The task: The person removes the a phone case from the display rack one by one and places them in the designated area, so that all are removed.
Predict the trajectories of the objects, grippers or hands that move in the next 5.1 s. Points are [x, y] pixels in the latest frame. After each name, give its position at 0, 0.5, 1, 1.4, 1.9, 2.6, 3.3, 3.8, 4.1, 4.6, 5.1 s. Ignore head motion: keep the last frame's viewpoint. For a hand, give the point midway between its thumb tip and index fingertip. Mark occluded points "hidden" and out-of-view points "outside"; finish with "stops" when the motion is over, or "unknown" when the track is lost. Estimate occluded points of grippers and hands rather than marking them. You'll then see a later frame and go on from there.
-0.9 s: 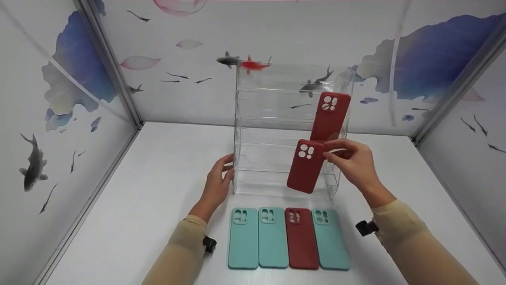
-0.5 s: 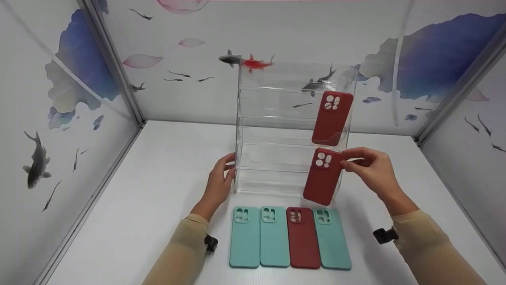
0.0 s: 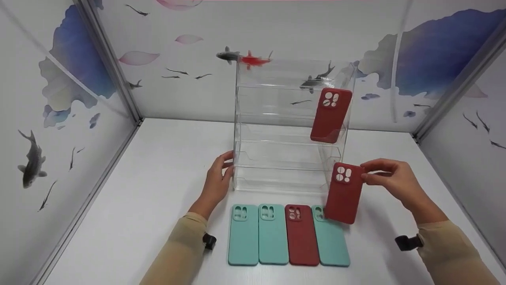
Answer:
red phone case: [345, 193] [364, 215] [360, 230] [358, 233] stops
right hand: [364, 171] [378, 189] [369, 201] [363, 205] [361, 210] [359, 192] [360, 146] [355, 112] [355, 99] stops

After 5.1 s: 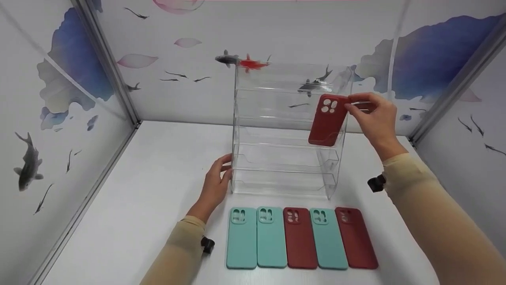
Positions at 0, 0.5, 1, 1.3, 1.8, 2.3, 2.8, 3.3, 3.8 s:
red phone case: [329, 120] [331, 115] [343, 105] [357, 107] [367, 136] [378, 172] [387, 207] [384, 230] [384, 240]
right hand: [350, 102] [356, 100] [373, 93] [391, 95] [397, 121] [402, 151] [401, 182] [389, 202] [385, 212]

